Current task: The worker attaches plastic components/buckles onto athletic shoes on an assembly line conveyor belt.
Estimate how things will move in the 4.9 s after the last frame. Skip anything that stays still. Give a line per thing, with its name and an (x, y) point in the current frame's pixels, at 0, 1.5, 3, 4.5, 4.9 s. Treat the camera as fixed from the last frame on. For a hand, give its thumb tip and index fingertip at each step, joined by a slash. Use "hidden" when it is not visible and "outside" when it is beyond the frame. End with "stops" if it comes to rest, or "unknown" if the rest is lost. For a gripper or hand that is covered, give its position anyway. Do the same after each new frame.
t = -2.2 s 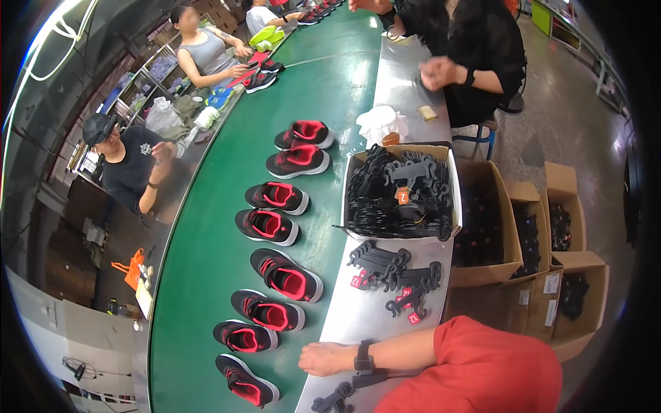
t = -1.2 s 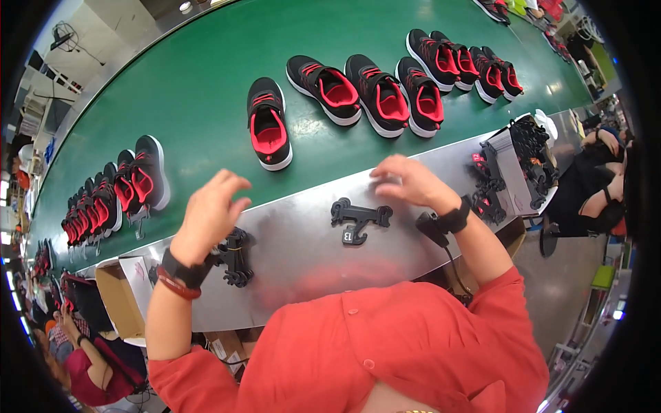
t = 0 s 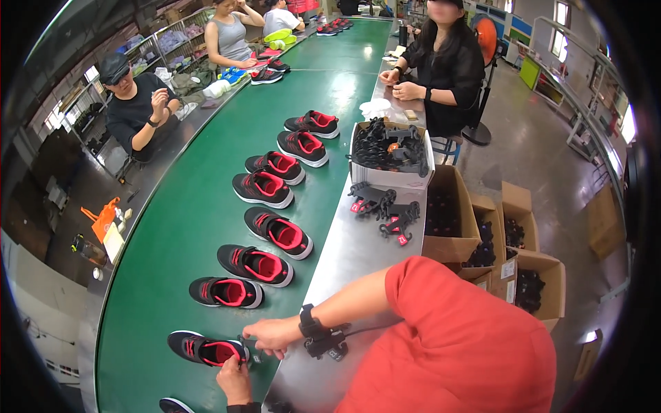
black and red sneaker: (207, 349) (202, 362) (202, 383) (193, 385) (198, 392)
black and red sneaker: (226, 293) (226, 293) (226, 293) (201, 340) (201, 355)
black plastic shoe hanger: (249, 351) (250, 376) (249, 405) (212, 399) (219, 404)
left hand: (245, 363)/(238, 360) (238, 374)/(232, 373) (237, 392)/(236, 390) (221, 408)/(218, 392) (227, 412)/(225, 398)
right hand: (261, 344)/(246, 338) (266, 371)/(245, 359) (267, 394)/(254, 390) (231, 352)/(224, 348) (232, 380)/(229, 376)

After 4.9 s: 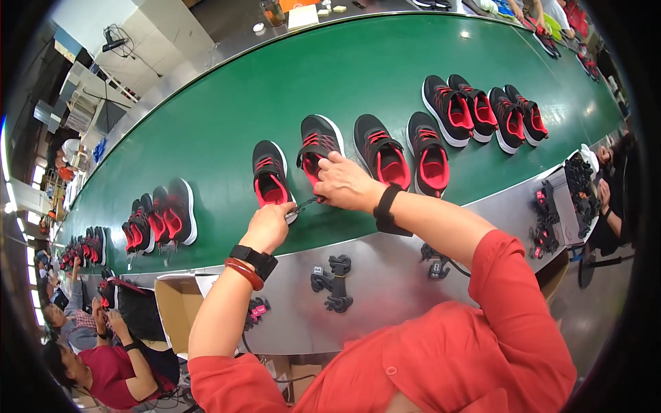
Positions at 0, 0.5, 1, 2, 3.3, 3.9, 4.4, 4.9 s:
black and red sneaker: (272, 179) (289, 165) (268, 182) stops
black and red sneaker: (320, 153) (324, 160) (296, 178) stops
black and red sneaker: (381, 154) (381, 154) (379, 160) (373, 158) (331, 170) (330, 171) (330, 159) (322, 163)
black and red sneaker: (428, 153) (428, 153) (428, 153) (428, 153) (374, 152) (368, 151) (347, 159) (338, 144)
black plastic shoe hanger: (436, 258) (436, 258) (433, 249) (385, 228) (351, 204) (341, 205) (330, 200) hidden
left hand: (280, 219)/(293, 206) (266, 223)/(293, 196) (369, 198)/(371, 185) (367, 202)/(370, 194) (328, 220)/(342, 206) (321, 221)/(334, 206) (299, 222)/(330, 202) (378, 171)/(391, 134)
right hand: (326, 198)/(328, 193) (345, 191)/(340, 180) (450, 255)/(452, 243) (400, 225)/(385, 216) (379, 204)/(391, 182) (369, 202)/(378, 183) (371, 201)/(371, 186) (444, 259)/(445, 243)

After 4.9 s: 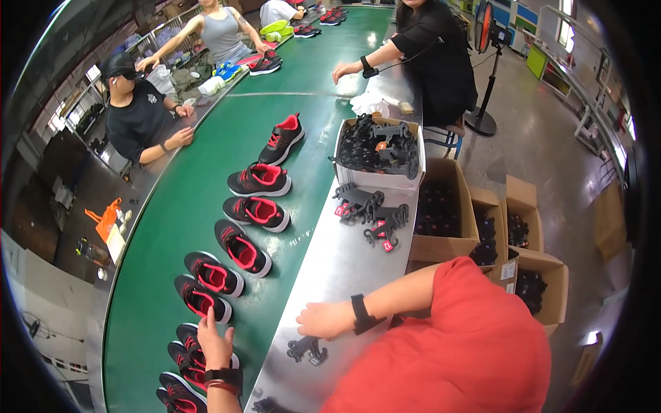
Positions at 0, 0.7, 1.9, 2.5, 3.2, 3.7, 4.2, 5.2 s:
black and red sneaker: (201, 298) (197, 309) (185, 331) (188, 333) (193, 347) (177, 360) (179, 357) (172, 367)
black and red sneaker: (214, 274) (214, 274) (214, 274) (214, 274) (191, 314) (183, 326) (183, 338) (180, 351)
black and red sneaker: (243, 248) (243, 248) (243, 248) (243, 248) (243, 248) (243, 248) (243, 248) (205, 321)
black plastic shoe hanger: (306, 347) (307, 348) (233, 325) (231, 357) (217, 359) (211, 350) (227, 362) (208, 379)
left hand: (229, 333)/(208, 309) (228, 308)/(215, 296) (228, 339)/(224, 333) (218, 350)/(211, 339) (216, 366)/(215, 353) (217, 361)/(217, 352) (222, 379)/(221, 359) (239, 343)/(235, 336)
right hand: (327, 337)/(313, 331) (318, 338)/(309, 330) (246, 315)/(238, 312) (240, 346)/(234, 348) (220, 333)/(217, 327) (221, 334)/(211, 327) (222, 346)/(215, 344) (308, 331)/(308, 324)

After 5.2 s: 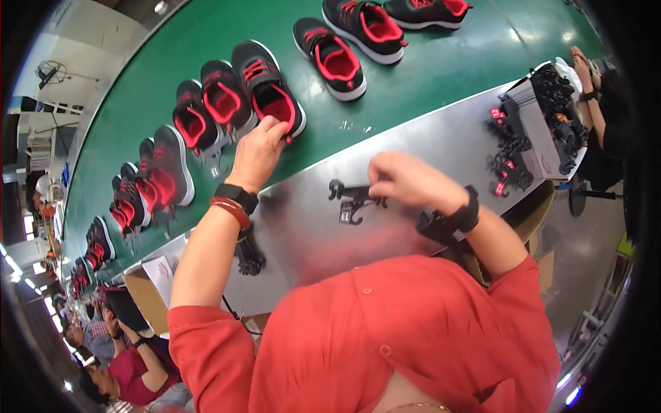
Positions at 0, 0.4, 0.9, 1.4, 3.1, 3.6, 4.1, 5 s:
black and red sneaker: (268, 89) (264, 96) (271, 99) (266, 99) (208, 128) stops
black and red sneaker: (329, 58) (329, 58) (329, 58) (315, 71) (209, 138) stops
black and red sneaker: (365, 27) (365, 27) (365, 27) (365, 27) (365, 27) (314, 40) (307, 42) (306, 73)
black and red sneaker: (426, 11) (426, 11) (426, 11) (426, 11) (426, 11) (426, 11) (426, 11) (357, 34)
black plastic shoe hanger: (356, 196) (315, 161) (294, 169) (300, 134) hidden hidden (221, 172) (221, 172)
black plastic shoe hanger: hidden (336, 197) (336, 197) (336, 197) (410, 162) (378, 79) (357, 108) (330, 108)
left hand: (282, 139)/(286, 128) (280, 148)/(283, 138) (271, 142)/(281, 117) (270, 151)/(289, 126) (313, 91)/(316, 70) (322, 88)/(322, 74) (315, 105)/(319, 96) (296, 125)/(307, 110)
right hand: (374, 188)/(380, 180) (329, 166)/(317, 147) (304, 171)/(292, 156) (347, 112)/(336, 93) (374, 170)/(376, 163) (379, 113)/(372, 92) (358, 122)/(349, 118) (372, 60)/(379, 59)

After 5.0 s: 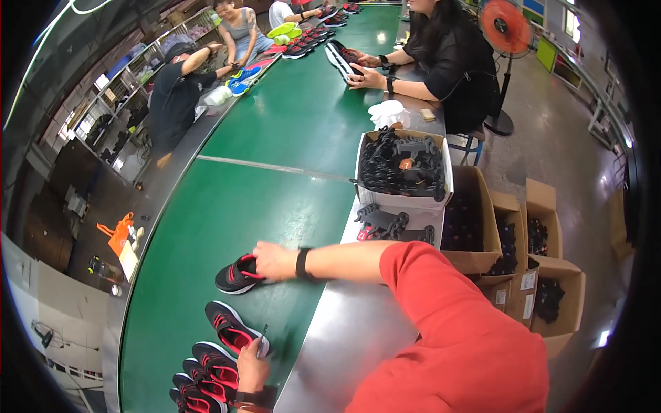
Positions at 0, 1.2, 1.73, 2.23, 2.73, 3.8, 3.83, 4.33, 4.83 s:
black and red sneaker: (234, 328) (216, 352) (226, 379) stops
black and red sneaker: (242, 274) (220, 318) (233, 352) stops
black plastic shoe hanger: (261, 342) (246, 358) (259, 386) stops
bundle of black plastic hangers: outside outside outside (286, 408) (314, 373) (307, 376) (308, 378) (334, 395) (364, 387)
left hand: (260, 353)/(258, 340) (256, 365)/(251, 346) outside (295, 403)/(276, 405) (329, 378)/(312, 361) (312, 370)/(318, 362) (314, 370)/(321, 363) (345, 391)/(340, 387) (370, 400)/(369, 387)
right hand: (267, 276)/(270, 270) (263, 326)/(254, 325) (333, 341)/(314, 337) (333, 375)/(307, 358) (333, 383)/(309, 372) (315, 367)/(304, 365) (317, 369)/(306, 368) (334, 377)/(327, 383) (356, 357)/(344, 359)

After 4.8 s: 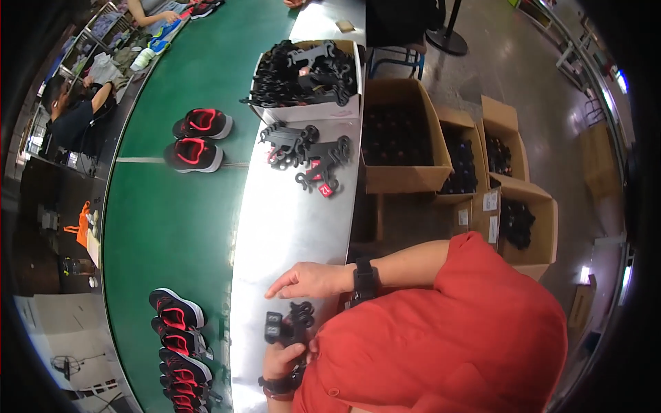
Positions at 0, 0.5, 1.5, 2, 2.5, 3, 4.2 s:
black and red sneaker: (193, 156) (193, 156) (193, 156) (193, 156) (193, 156) (169, 216) (170, 265)
black and red sneaker: (202, 125) (202, 125) (202, 125) (202, 125) (202, 125) (202, 125) (183, 200)
bundle of black plastic hangers: (292, 326) (305, 306) (286, 296) (265, 284) (276, 304) stops
black plastic shoe hanger: hidden hidden hidden hidden (258, 290) (236, 226) (214, 258)
left hand: (303, 341)/(306, 325) (319, 323)/(315, 300) (303, 304)/(291, 286) (276, 316)/(246, 295) (208, 207)/(198, 194) (212, 227)/(209, 222) (202, 279)/(203, 267)
right hand: (279, 292)/(270, 296) (330, 282)/(330, 276) (380, 186)/(380, 181) (276, 287)/(269, 278) (259, 289)/(258, 290) (234, 223)/(232, 227) (217, 222)/(204, 215)

